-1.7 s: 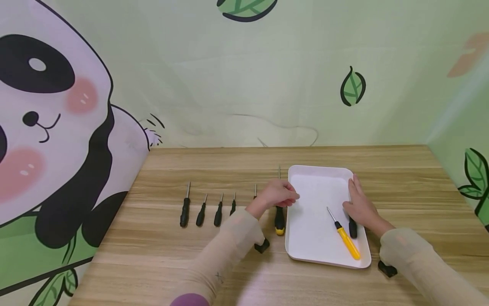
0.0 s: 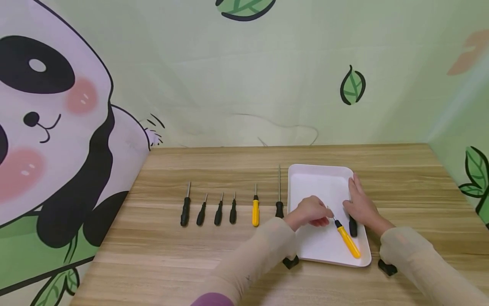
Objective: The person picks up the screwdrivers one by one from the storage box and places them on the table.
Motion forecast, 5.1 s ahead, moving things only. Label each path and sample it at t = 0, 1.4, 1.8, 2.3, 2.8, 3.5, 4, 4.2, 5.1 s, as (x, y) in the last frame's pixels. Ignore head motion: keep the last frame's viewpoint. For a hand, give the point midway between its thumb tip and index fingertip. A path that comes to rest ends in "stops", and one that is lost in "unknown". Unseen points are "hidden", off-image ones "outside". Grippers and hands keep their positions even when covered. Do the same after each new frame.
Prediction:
yellow-handled screwdriver: (345, 237) (345, 237) (343, 238) (338, 237) (337, 234) (331, 218) (326, 209) (321, 206) (303, 199)
left hand: (322, 211) (329, 221) (328, 222) (327, 221) (327, 218) (323, 204) (317, 197) (314, 194) (297, 188)

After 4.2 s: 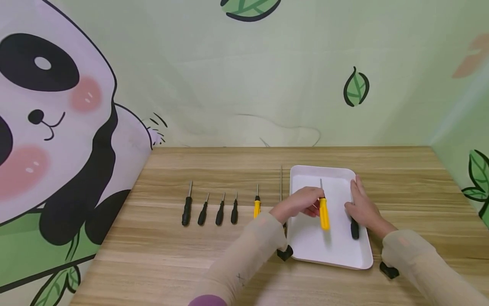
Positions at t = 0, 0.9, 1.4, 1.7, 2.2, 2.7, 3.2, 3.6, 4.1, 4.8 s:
yellow-handled screwdriver: (323, 207) (305, 200) (293, 198) (282, 196) (267, 194) (254, 193) (241, 196) (230, 196) (216, 196) (202, 197)
left hand: (316, 196) (299, 189) (288, 187) (277, 185) (265, 182) (253, 182) (240, 185) (229, 187) (217, 185) (205, 185)

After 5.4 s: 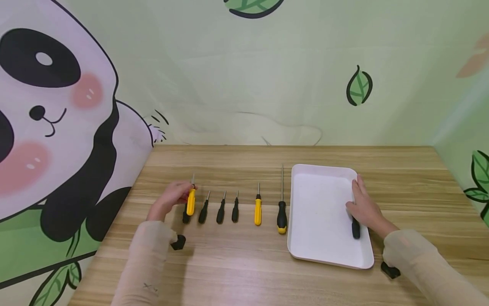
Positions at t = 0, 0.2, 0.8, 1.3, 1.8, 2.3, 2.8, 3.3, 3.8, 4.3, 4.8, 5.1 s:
yellow-handled screwdriver: (192, 196) (190, 197) (181, 197) (179, 200) (178, 203) stops
left hand: (196, 185) (193, 185) (184, 185) (183, 189) (183, 192) (182, 193) (182, 192) (183, 193) (183, 192) (179, 191) (184, 176) (195, 169)

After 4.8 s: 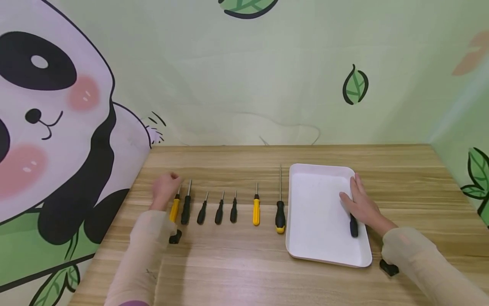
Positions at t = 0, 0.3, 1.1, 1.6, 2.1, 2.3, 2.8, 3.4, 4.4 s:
left hand: (182, 177) (193, 170) (222, 168) (247, 176) (271, 182) (282, 183) (306, 191) (322, 199) (335, 209)

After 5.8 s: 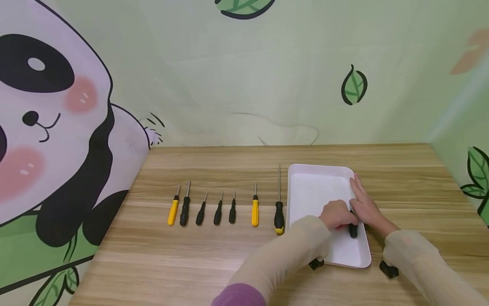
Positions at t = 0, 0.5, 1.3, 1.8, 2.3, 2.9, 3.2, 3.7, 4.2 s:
small black screwdriver: (352, 222) (352, 223) (351, 225) (346, 221) (341, 211) (336, 198) (333, 195) (324, 191) (310, 185)

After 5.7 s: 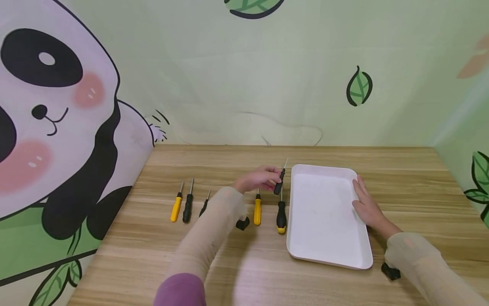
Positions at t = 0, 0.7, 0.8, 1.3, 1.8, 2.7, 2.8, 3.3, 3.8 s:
small black screwdriver: (280, 180) (262, 180) (260, 181) (249, 181) (236, 178) (212, 178) (210, 179) (197, 182) (187, 183)
left hand: (275, 177) (258, 178) (256, 179) (246, 179) (234, 177) (213, 177) (211, 177) (199, 179) (189, 181)

